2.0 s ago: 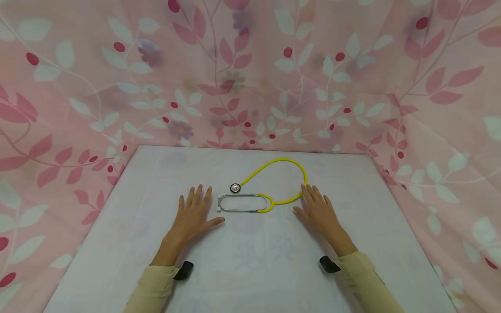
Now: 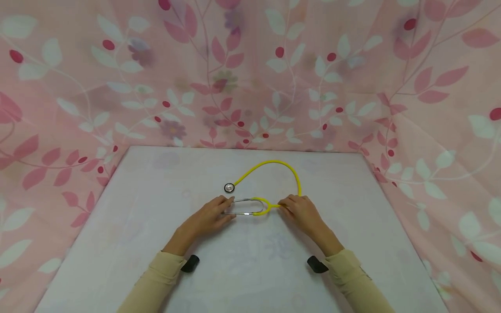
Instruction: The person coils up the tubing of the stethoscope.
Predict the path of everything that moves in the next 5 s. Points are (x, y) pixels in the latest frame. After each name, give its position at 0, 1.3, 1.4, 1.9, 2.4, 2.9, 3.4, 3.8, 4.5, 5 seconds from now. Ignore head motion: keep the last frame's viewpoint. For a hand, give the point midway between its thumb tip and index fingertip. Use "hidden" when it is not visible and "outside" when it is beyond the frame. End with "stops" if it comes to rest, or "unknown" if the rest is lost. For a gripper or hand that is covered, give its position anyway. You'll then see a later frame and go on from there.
yellow stethoscope: (261, 195) (260, 202) (260, 203) (259, 205) (249, 190) (249, 193) (250, 194) (253, 205) (262, 208) (258, 197)
left hand: (232, 209) (240, 213) (240, 211) (244, 211) (236, 194) (232, 193) (234, 197) (243, 207) (247, 210) (244, 198)
right hand: (278, 208) (256, 195) (252, 197) (245, 203) (248, 216) (248, 226) (249, 213) (249, 195) (255, 195) (247, 199)

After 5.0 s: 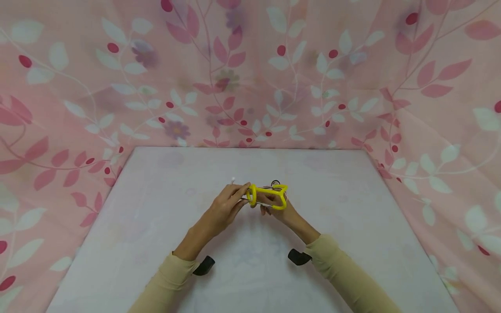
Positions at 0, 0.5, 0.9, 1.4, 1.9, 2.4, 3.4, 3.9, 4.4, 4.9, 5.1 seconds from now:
yellow stethoscope: (261, 195) (252, 186) (252, 187) (251, 188) (252, 193) (256, 194) (261, 199) (261, 200) (261, 196) (259, 191) (257, 187)
left hand: (247, 196) (236, 186) (238, 187) (237, 189) (240, 194) (245, 197) (248, 202) (247, 202) (248, 198) (245, 194) (243, 189)
right hand: (250, 197) (243, 207) (247, 212) (256, 217) (261, 213) (252, 220) (262, 193) (264, 189) (261, 186) (254, 193) (251, 197)

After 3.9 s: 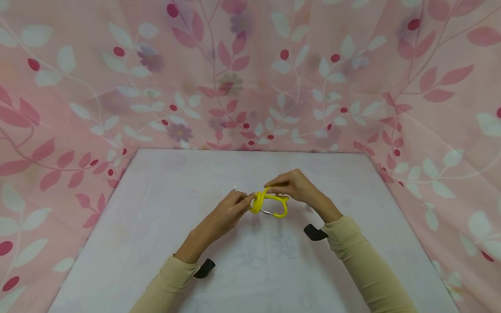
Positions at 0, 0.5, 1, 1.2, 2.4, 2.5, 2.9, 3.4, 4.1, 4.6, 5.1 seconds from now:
yellow stethoscope: (264, 203) (264, 199) (261, 194) (259, 189) (258, 189) (258, 190) (257, 192) (263, 197) (263, 195) (265, 199) (266, 193)
left hand: (250, 205) (251, 200) (248, 196) (246, 191) (246, 191) (246, 192) (248, 194) (251, 200) (252, 198) (254, 204) (255, 197)
right hand: (266, 191) (263, 189) (256, 195) (254, 199) (259, 213) (260, 214) (263, 206) (266, 191) (267, 190) (272, 185) (268, 191)

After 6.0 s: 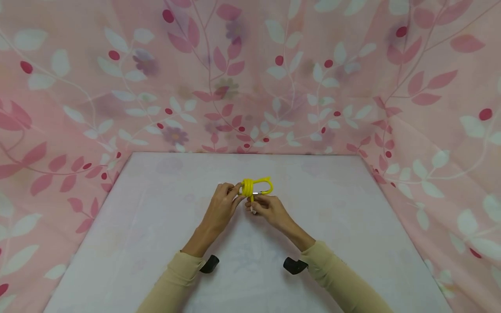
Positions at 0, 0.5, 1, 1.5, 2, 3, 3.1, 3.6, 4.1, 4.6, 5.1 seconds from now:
yellow stethoscope: (251, 188) (251, 189) (252, 191) (251, 192) (252, 189) (253, 193) (253, 194) (254, 196) stops
left hand: (241, 192) (242, 193) (243, 196) (242, 196) (242, 193) (242, 198) (242, 198) (243, 201) stops
right hand: (247, 202) (250, 203) (255, 205) (260, 201) (259, 201) (264, 198) (264, 198) (265, 197) (266, 195) (264, 204) (264, 206)

